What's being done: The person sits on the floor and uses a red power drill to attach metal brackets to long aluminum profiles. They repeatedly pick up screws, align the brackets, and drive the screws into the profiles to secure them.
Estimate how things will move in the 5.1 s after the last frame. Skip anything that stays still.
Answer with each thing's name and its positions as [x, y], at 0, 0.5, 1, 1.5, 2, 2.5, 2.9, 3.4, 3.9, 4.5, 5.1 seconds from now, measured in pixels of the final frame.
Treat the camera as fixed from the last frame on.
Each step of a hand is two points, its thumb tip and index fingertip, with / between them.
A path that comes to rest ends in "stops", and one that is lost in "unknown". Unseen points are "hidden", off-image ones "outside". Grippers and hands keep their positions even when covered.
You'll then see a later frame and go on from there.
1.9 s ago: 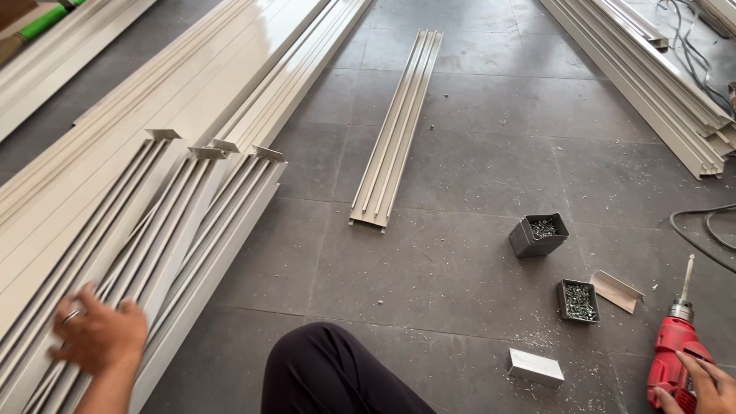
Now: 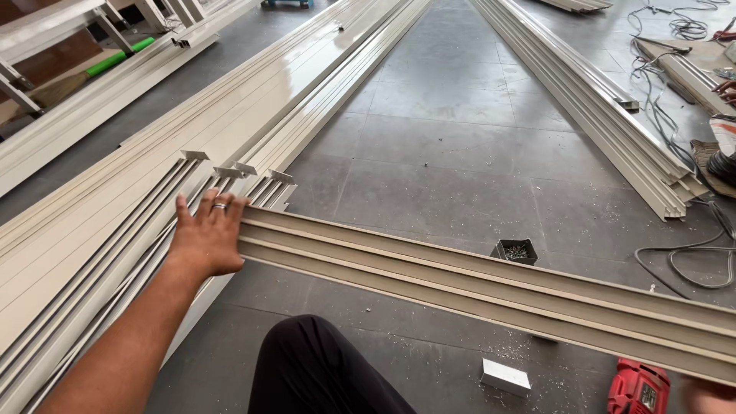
short grooved aluminum profile: [489, 290] [290, 267] [324, 290] [344, 301] [361, 304] [369, 305] [369, 305] [369, 305] [369, 305] [369, 305] [350, 303]
red power drill: [638, 391] [638, 391] [638, 391] [638, 391] [638, 391] [638, 391] [638, 391] [655, 390] [652, 404] [656, 413] [656, 413]
L-shaped metal bracket: [594, 319] [594, 319] [594, 319] [594, 319] [594, 319] [594, 319] [594, 319] [594, 319] [594, 319] [590, 331] [547, 387]
silver rectangular metal block: [506, 377] [506, 377] [506, 378] [515, 376] [523, 377] stops
left hand: [237, 258]/[258, 197] [370, 332]/[393, 279] [399, 353]/[425, 306] [409, 368]/[434, 317] [450, 384]/[447, 316] [467, 336]/[457, 302] [509, 345]/[504, 328] [476, 321]/[479, 321] [471, 318]/[471, 321] [466, 308]/[461, 307] [456, 316]/[441, 316]

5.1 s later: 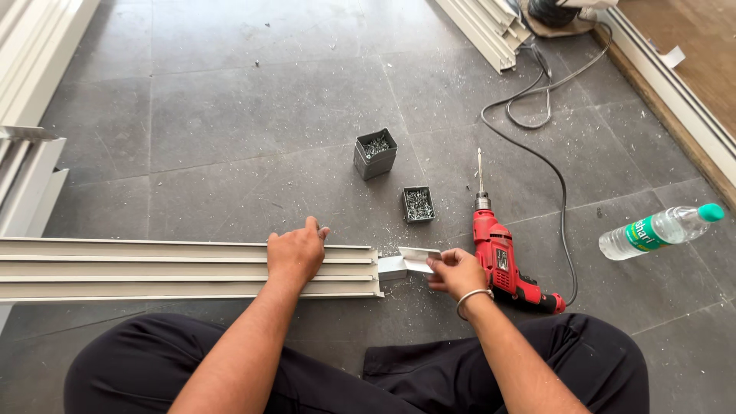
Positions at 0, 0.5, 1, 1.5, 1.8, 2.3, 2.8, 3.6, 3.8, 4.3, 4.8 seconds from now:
red power drill: [497, 255] [497, 255] [497, 255] [497, 255] [497, 255] [497, 255] [497, 255] [497, 255] [497, 255] [492, 250] [538, 234]
L-shaped metal bracket: [419, 260] [435, 261] [432, 268] [397, 247] [380, 293] [395, 270] [382, 271] stops
left hand: [324, 230]/[311, 235] [325, 226]/[314, 233] [325, 226]/[315, 234] [325, 225]/[315, 233] [321, 222]/[311, 229] [328, 222]/[317, 230] [328, 224]/[317, 230] [325, 227]/[316, 234] [326, 227]/[315, 234] [332, 213]/[330, 211] [308, 197]/[317, 203]
right hand: [430, 263]/[435, 261] [445, 264]/[450, 260] [434, 281]/[439, 267] [398, 259]/[409, 265] [396, 291]/[405, 292] [396, 284]/[405, 288] [396, 277]/[398, 274] [396, 284]/[393, 273] [394, 283]/[391, 270] [467, 297]/[510, 226] [537, 256]/[530, 221]

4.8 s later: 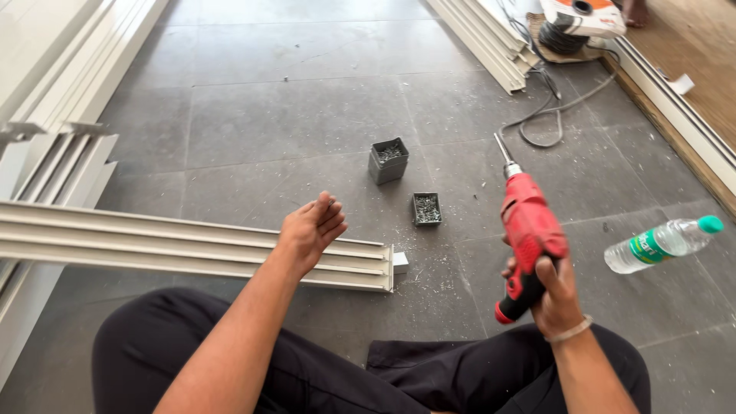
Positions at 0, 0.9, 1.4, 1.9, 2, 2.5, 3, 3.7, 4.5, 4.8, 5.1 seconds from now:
short grooved aluminum profile: [190, 247] [190, 247] [190, 247] [198, 249] [196, 250] [207, 251] [206, 276] [204, 251] [199, 279] [192, 279] [191, 280]
red power drill: [532, 230] [487, 266] [493, 254] [503, 239] [497, 237] [497, 235] [506, 229] [506, 229] [499, 229] stops
small screw: hidden [334, 187] [352, 153] [397, 128] [392, 130] [399, 131] [409, 117] [411, 118] [405, 126] [399, 130] [399, 130]
left hand: [325, 197]/[333, 203] [330, 177]/[338, 184] [352, 183]/[357, 170] [392, 305]/[381, 239] [391, 301]/[381, 240] [394, 300]/[383, 240] [384, 306]/[373, 248] [385, 299]/[381, 242] [394, 304]/[383, 238] [393, 299]/[382, 241] [389, 297]/[379, 240]
right hand: [536, 257]/[532, 227] [526, 307]/[479, 262] [534, 276]/[496, 261] [535, 265]/[505, 242] [529, 263]/[499, 239] [526, 259]/[499, 237] [533, 251]/[505, 230] [532, 251]/[503, 228] [524, 249]/[497, 228] stops

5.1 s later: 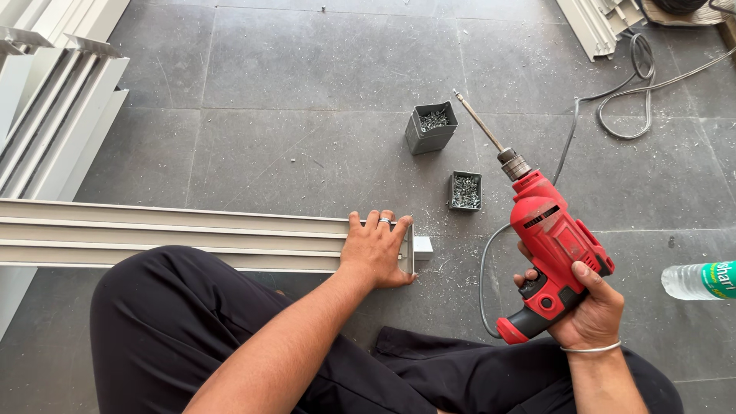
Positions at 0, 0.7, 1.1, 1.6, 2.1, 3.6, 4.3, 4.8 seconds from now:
short grooved aluminum profile: [201, 239] [204, 242] [208, 243] [219, 244] [229, 246] [229, 254] stops
red power drill: [553, 237] [551, 237] [550, 240] [664, 261] [565, 227] [514, 222] [479, 208] [473, 210]
small screw: [455, 92] [450, 96] [449, 98] [427, 176] hidden hidden hidden hidden
left hand: [410, 282]/[408, 217] [412, 285]/[408, 221] [410, 283]/[408, 222] [423, 288]/[407, 217] [419, 287]/[414, 225] [426, 294]/[414, 237] [424, 292]/[413, 231] [423, 287]/[410, 224]
right hand: [580, 267]/[549, 231] [578, 269]/[548, 233] [578, 270]/[547, 234] [709, 305]/[680, 260] [582, 268]/[560, 203] [580, 243]/[499, 200] [530, 218]/[455, 196] [514, 222]/[450, 194]

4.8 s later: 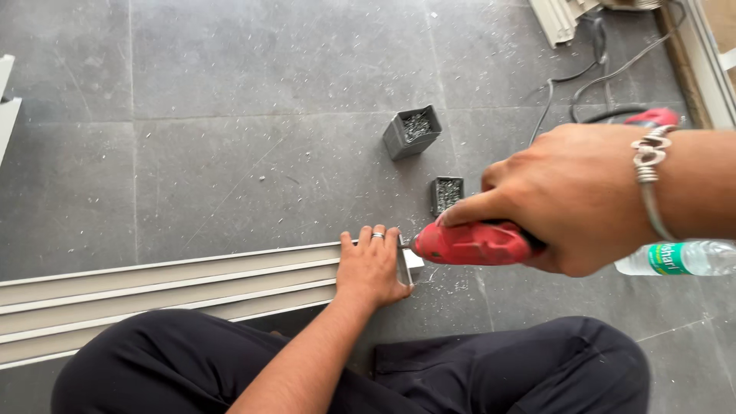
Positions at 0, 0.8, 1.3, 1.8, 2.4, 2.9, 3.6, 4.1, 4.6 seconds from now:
short grooved aluminum profile: [201, 293] [177, 284] [132, 287] [132, 287] [132, 287] [132, 287] [132, 287] [132, 287] [149, 275]
red power drill: [481, 241] [571, 224] [556, 214] [551, 210] [500, 232] [479, 248] [483, 252] [503, 236] [534, 231]
small screw: hidden hidden hidden hidden hidden [308, 154] [306, 160] [350, 105] [421, 74]
left hand: [410, 293]/[390, 229] [394, 278]/[370, 222] [437, 264]/[426, 218] [431, 186]/[429, 181] [342, 146]/[344, 125] [297, 146]/[309, 150] [299, 148]/[311, 155] [372, 224]/[340, 182] [373, 286]/[359, 217]
right hand: [528, 258]/[453, 222] [602, 242]/[568, 211] [583, 230]/[552, 201] [578, 226]/[539, 202] [527, 251]/[493, 230] [508, 268]/[475, 229] [510, 272]/[476, 232] [539, 259]/[497, 230] [566, 253]/[524, 219]

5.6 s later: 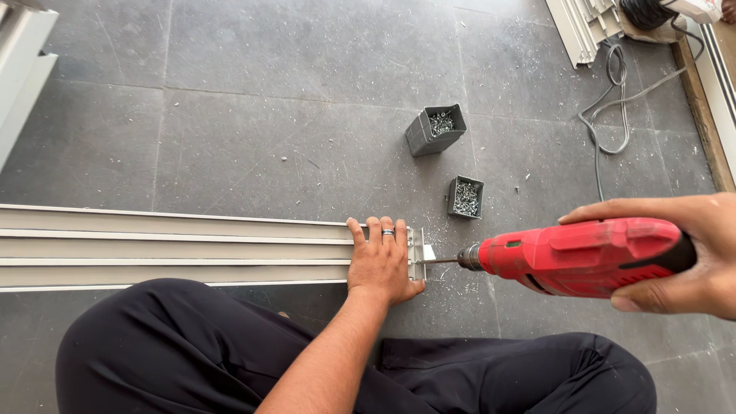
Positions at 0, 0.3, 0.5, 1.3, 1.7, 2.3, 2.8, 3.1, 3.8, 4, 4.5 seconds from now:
short grooved aluminum profile: [205, 251] [213, 254] [213, 255] [224, 266] [227, 265] [220, 256] [205, 240] [120, 225] [61, 180] [83, 127] outside
red power drill: [575, 258] [576, 259] [570, 264] [574, 323] [560, 319] [552, 302] [597, 265] [543, 225] [525, 229] [520, 230] [537, 243]
L-shaped metal bracket: [419, 254] [420, 255] [420, 255] [422, 257] [422, 259] [421, 262] [419, 257] [419, 257] [425, 229] [454, 233] hidden
left hand: [420, 288]/[396, 220] [421, 286]/[396, 223] [422, 287]/[397, 222] [422, 295]/[400, 229] [421, 296]/[401, 229] [419, 293]/[402, 230] [419, 301]/[401, 212] [298, 193]/[237, 134] outside/[42, 175] outside outside
right hand: [614, 305]/[579, 226] [612, 307]/[570, 225] [611, 314]/[570, 232] [625, 366]/[549, 315] [613, 355]/[527, 316] [675, 337]/[531, 301] [610, 299]/[600, 260] [530, 248]/[544, 210] [515, 260]/[519, 216] [509, 264]/[519, 213] [548, 227]/[556, 202]

